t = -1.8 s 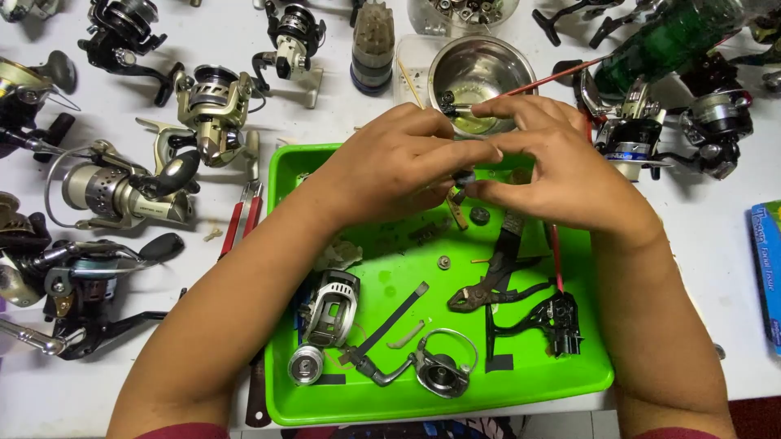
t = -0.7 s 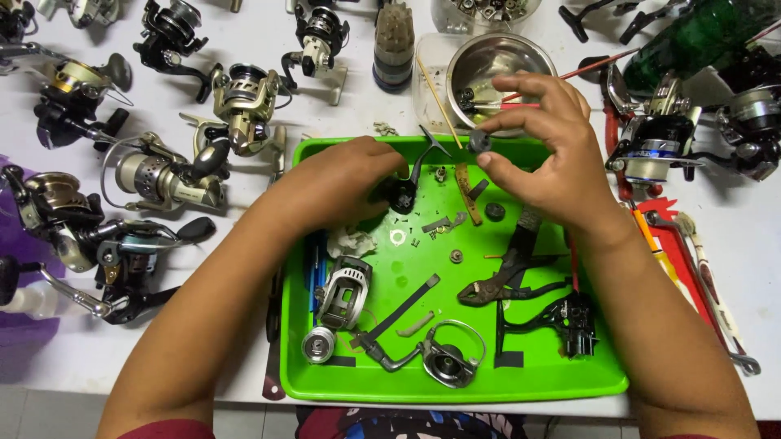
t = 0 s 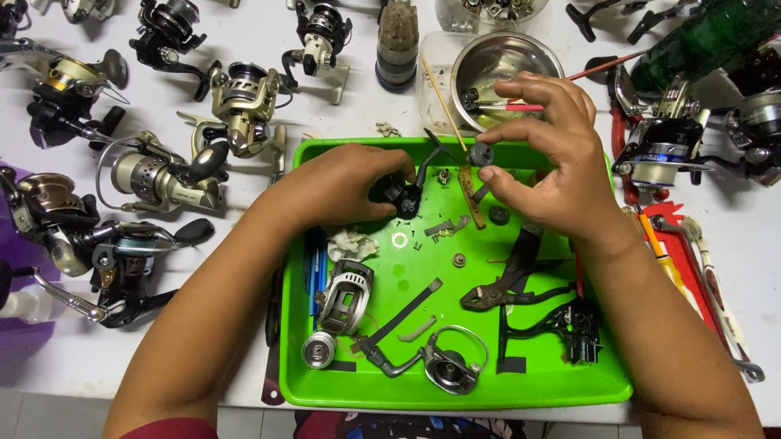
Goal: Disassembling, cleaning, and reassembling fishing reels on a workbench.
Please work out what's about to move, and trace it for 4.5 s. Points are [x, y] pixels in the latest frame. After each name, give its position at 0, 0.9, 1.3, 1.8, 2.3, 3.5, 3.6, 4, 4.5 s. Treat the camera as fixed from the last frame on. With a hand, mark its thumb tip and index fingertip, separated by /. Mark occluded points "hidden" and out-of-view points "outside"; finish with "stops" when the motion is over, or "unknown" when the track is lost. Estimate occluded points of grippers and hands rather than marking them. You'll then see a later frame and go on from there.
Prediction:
small dark gray round gear: [481, 154] [504, 140] [495, 149] [499, 147] [500, 147] [467, 169] [462, 170] [455, 171] [450, 172]
black reel body with silver collar: [408, 195] [452, 173] [450, 176] [450, 176] [450, 177] [449, 177] [446, 177] [441, 174] [435, 171]
left hand: [389, 212]/[406, 180] [439, 203]/[436, 164] stops
right hand: [482, 166]/[486, 141] [506, 152]/[509, 127] [499, 164]/[501, 135] [500, 159]/[503, 131] [502, 158]/[504, 131] [472, 180]/[470, 152] [466, 181]/[465, 154] [461, 182]/[458, 155] [454, 188]/[453, 158]

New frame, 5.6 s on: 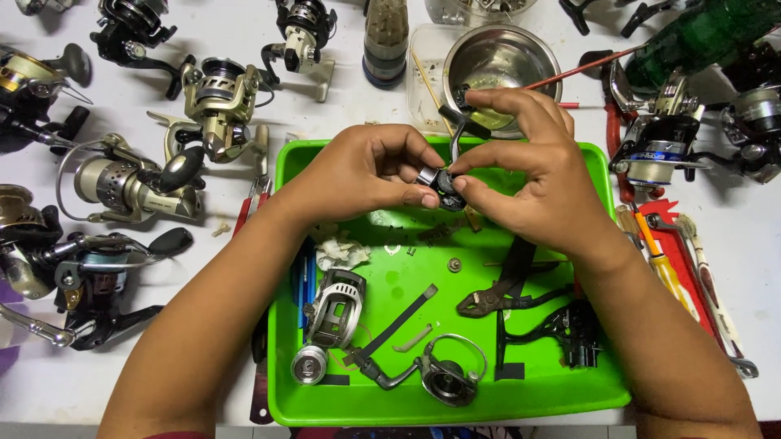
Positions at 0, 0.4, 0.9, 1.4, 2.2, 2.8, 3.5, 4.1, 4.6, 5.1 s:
small dark gray round gear: [447, 182] [449, 184] [451, 180] [492, 150] [511, 190] [508, 197] stops
black reel body with silver collar: [443, 187] [445, 190] [444, 187] [445, 181] [423, 117] [422, 117] [435, 144] [437, 165] [428, 175] [430, 181]
left hand: [431, 203]/[436, 170] [430, 206]/[437, 173] [431, 206]/[436, 171] [432, 207]/[436, 166] [417, 144]/[402, 102] [415, 144]/[401, 104] [427, 177]/[421, 135] [432, 199]/[429, 154] [437, 208]/[425, 167] [438, 214]/[435, 171]
right hand: [457, 180]/[455, 169] [459, 182]/[456, 174] [464, 180]/[461, 171] [507, 145]/[508, 139] [520, 194]/[523, 185] [516, 201]/[520, 190] [522, 176]/[525, 162] [453, 193]/[439, 134] [432, 202]/[432, 156] [441, 203]/[430, 159]

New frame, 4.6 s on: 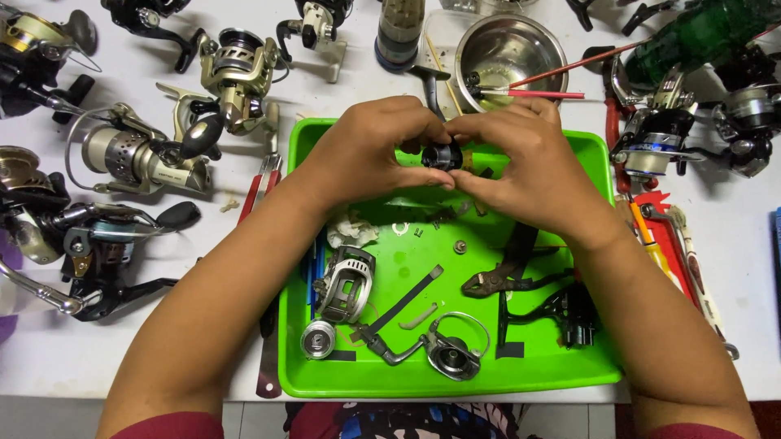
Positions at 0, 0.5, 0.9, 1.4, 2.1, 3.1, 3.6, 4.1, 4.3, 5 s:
black reel body with silver collar: [442, 154] [443, 161] [428, 169] [385, 172] [392, 176] stops
small metal pinion shaft with bearing: [450, 160] [450, 160] [450, 160] [450, 160] [450, 160] [467, 137] [534, 85] [564, 34] [564, 25] [543, 44]
left hand: [451, 186]/[441, 145] [452, 191]/[450, 149] [369, 59]/[400, 97] [362, 58]/[392, 104] [361, 63]/[388, 111] [409, 93]/[429, 98] [493, 101]/[537, 56] [537, 3]/outside [538, 59]/[545, 28] [531, 65]/[533, 46]
right hand: [445, 180]/[446, 135] [452, 183]/[444, 139] [427, 187]/[426, 149] [409, 158]/[399, 161] [550, 141]/[558, 126] [484, 136]/[482, 127] [552, 79]/[547, 71] [578, 36]/[577, 27] [580, 33]/[580, 24] [560, 50]/[563, 42]

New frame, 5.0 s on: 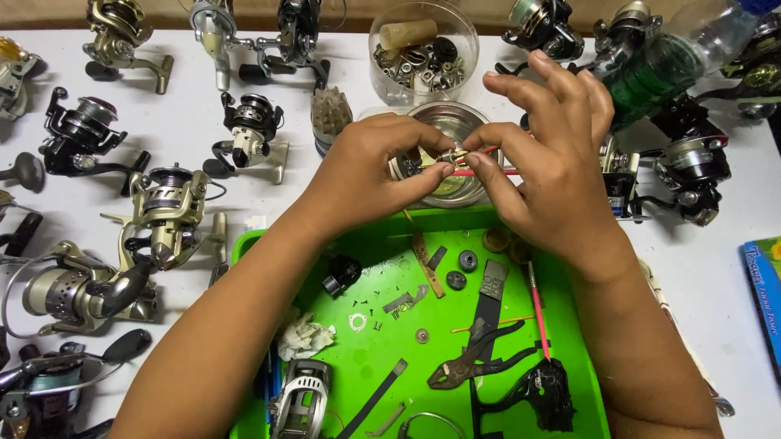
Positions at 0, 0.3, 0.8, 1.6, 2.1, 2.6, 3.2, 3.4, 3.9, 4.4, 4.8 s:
small metal pinion shaft with bearing: [453, 156] [453, 158] [454, 161] [458, 160] [458, 154] [455, 155] [463, 151] [465, 159] [465, 177] [456, 173] [458, 161]
left hand: [449, 170]/[448, 153] [450, 172]/[449, 152] [452, 175]/[451, 155] [452, 178]/[455, 147] [443, 163]/[441, 154] [439, 157]/[437, 154] [449, 165]/[455, 138] [450, 176]/[466, 141] [460, 193]/[475, 150] [460, 180]/[462, 144] [459, 171]/[451, 139]
right hand: [474, 154]/[475, 148] [474, 155]/[475, 151] [473, 155]/[476, 152] [479, 155]/[481, 148] [475, 152]/[479, 143] [470, 159]/[475, 150] [490, 146]/[486, 141] [483, 153]/[478, 150] [482, 163]/[472, 159] [471, 165]/[460, 152] [463, 170]/[460, 162]

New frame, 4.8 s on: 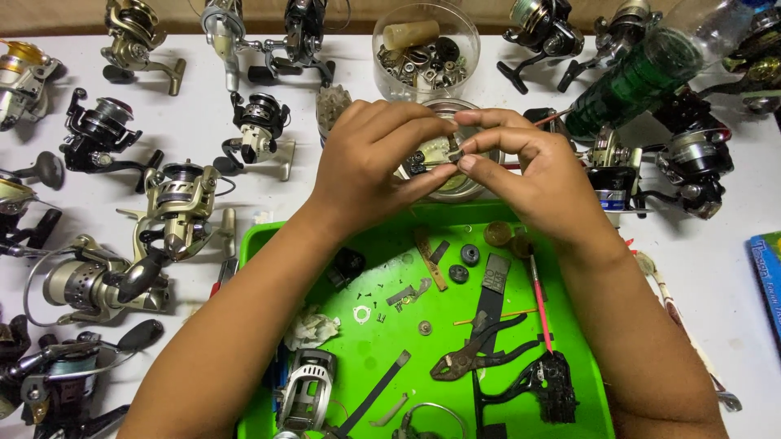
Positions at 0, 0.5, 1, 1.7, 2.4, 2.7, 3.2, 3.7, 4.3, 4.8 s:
small metal pinion shaft with bearing: [455, 151] [453, 162] [449, 154] [451, 155] [427, 130] [429, 125] [426, 128] [427, 152] [426, 158] [422, 131]
long red-orange paintbrush: [541, 122] [541, 122] [541, 122] [541, 122] [541, 122] [510, 139] [520, 134] [505, 110] [508, 115] [516, 160]
left hand: [457, 162]/[448, 130] [445, 164]/[448, 155] [440, 156]/[441, 148] [443, 154]/[445, 146] [414, 131]/[416, 129] [414, 129]/[418, 129] [412, 131]/[414, 129] [416, 156]/[417, 146] [413, 160]/[411, 149] [410, 132]/[412, 133]
right hand: [462, 161]/[459, 155] [466, 169]/[460, 165] [465, 162]/[463, 162] [469, 163]/[467, 158] [491, 143]/[492, 132] [481, 150]/[487, 133] [490, 142]/[494, 132] [517, 117]/[504, 120] [510, 115]/[508, 120] [504, 148]/[477, 152]

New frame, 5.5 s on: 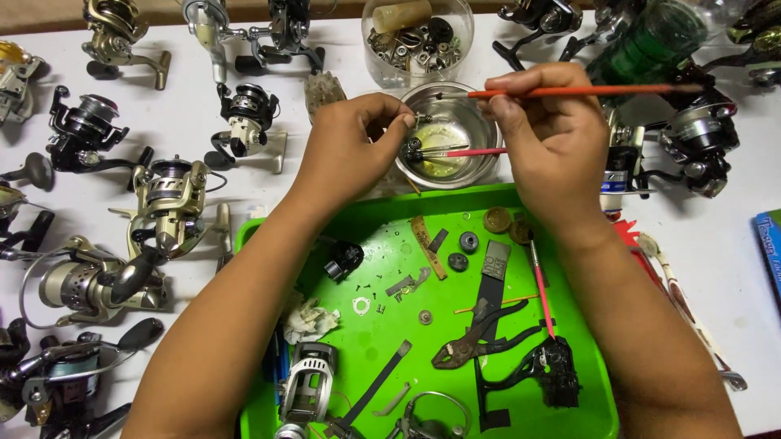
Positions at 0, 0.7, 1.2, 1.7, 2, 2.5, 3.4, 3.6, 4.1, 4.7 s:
small metal pinion shaft with bearing: [422, 118] [426, 126] [427, 128] [431, 132] stops
long red-orange paintbrush: [567, 90] [543, 116] [553, 109] [557, 111] [564, 109] [565, 109] [567, 110] [571, 109] [576, 122] [570, 121]
left hand: [406, 122]/[412, 124] [411, 127]/[415, 133] [414, 128]/[418, 131] [416, 132]/[422, 134] [417, 132]/[422, 135] [417, 133]/[424, 130] stops
right hand: [499, 96]/[506, 91] [483, 119]/[493, 112] [487, 113]/[504, 110] [491, 115]/[505, 112] [498, 114]/[512, 110] [497, 116]/[515, 111] [497, 118]/[515, 113] [501, 116]/[520, 113] [502, 125]/[514, 121] [497, 123]/[505, 119]

